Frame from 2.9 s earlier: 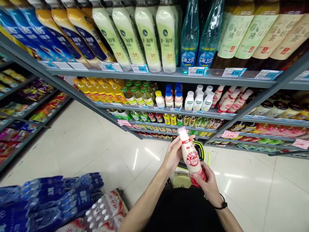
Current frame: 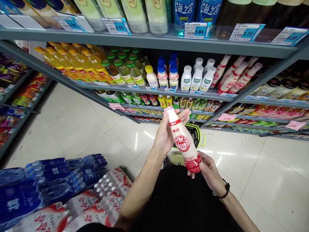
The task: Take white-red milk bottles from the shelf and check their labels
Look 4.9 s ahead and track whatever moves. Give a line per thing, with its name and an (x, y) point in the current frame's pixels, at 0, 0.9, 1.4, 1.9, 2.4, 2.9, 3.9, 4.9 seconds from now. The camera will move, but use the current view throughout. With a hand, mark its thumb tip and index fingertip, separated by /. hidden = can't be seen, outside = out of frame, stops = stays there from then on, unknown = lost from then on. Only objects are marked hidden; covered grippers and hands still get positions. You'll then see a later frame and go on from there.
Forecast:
white-red milk bottle: (183, 141) (192, 139) (191, 139) (191, 138) (190, 144) (188, 143) (194, 145) (196, 144)
left hand: (166, 109)/(180, 110) (170, 112)/(185, 109) (171, 112)/(186, 111) (167, 112)/(182, 111) (168, 119)/(174, 117) (167, 119)/(173, 116) (165, 116)/(187, 111) (175, 120)/(193, 115)
right hand: (199, 162)/(190, 160) (201, 159)/(215, 154) (201, 160)/(214, 157) (198, 163)/(207, 152) (211, 156)/(193, 164) (207, 156)/(192, 163) (205, 161)/(215, 161) (199, 160)/(216, 158)

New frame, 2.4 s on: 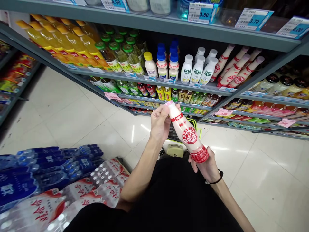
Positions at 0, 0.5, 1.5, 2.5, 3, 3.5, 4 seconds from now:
white-red milk bottle: (187, 133) (184, 132) (190, 133) (192, 132) (204, 133) (226, 131) (241, 129)
left hand: (167, 107)/(173, 106) (166, 106)/(172, 105) (164, 103)/(187, 100) (174, 108)/(192, 104) (198, 111)/(202, 112) (221, 110)/(218, 109) (219, 110)/(219, 108)
right hand: (207, 145)/(189, 153) (203, 145)/(188, 152) (200, 151)/(210, 150) (195, 150)/(211, 147) (216, 150)/(204, 148) (221, 145)/(208, 152) (243, 142)/(238, 130)

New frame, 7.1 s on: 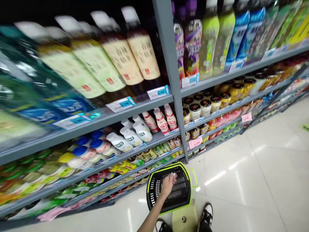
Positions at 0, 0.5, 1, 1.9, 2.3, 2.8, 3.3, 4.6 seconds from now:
white-red milk bottle: (162, 122) (162, 120) (146, 156) outside outside outside outside outside
left hand: (175, 169)/(176, 179) (168, 122)/(159, 120) (148, 156)/(141, 150) outside outside/(128, 224) outside outside outside/(96, 229)

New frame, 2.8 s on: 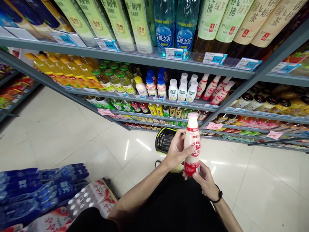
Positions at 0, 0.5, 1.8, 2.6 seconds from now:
white-red milk bottle: (192, 146) (190, 146) (181, 150) (185, 152)
left hand: (197, 148)/(191, 136) (194, 144)/(189, 132) (168, 124)/(170, 127) (177, 128)/(183, 122)
right hand: (193, 172)/(187, 166) (191, 171)/(188, 163) (193, 171)/(204, 156) (202, 159)/(185, 173)

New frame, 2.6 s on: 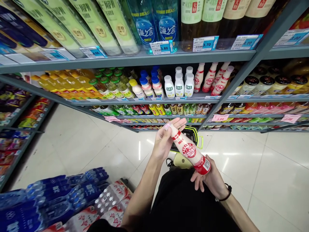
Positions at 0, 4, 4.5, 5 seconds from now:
white-red milk bottle: (188, 149) (181, 150) (171, 148) (169, 151)
right hand: (205, 156)/(190, 171) (172, 166)/(178, 156) (161, 166)/(168, 156) unknown

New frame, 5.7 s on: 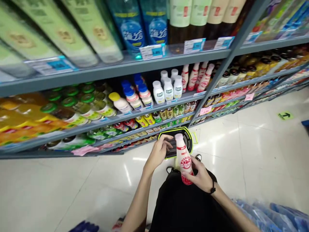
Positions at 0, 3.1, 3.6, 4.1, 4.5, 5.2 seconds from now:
white-red milk bottle: (184, 160) (191, 129) (191, 130) (191, 130) hidden hidden
white-red milk bottle: (205, 79) (205, 79) (203, 79) (201, 86) (214, 116) (216, 112)
left hand: (166, 142)/(171, 140) (195, 128)/(194, 131) (208, 83)/(201, 77) (211, 87)/(202, 81) (229, 114)/(216, 106) (216, 106)/(210, 99)

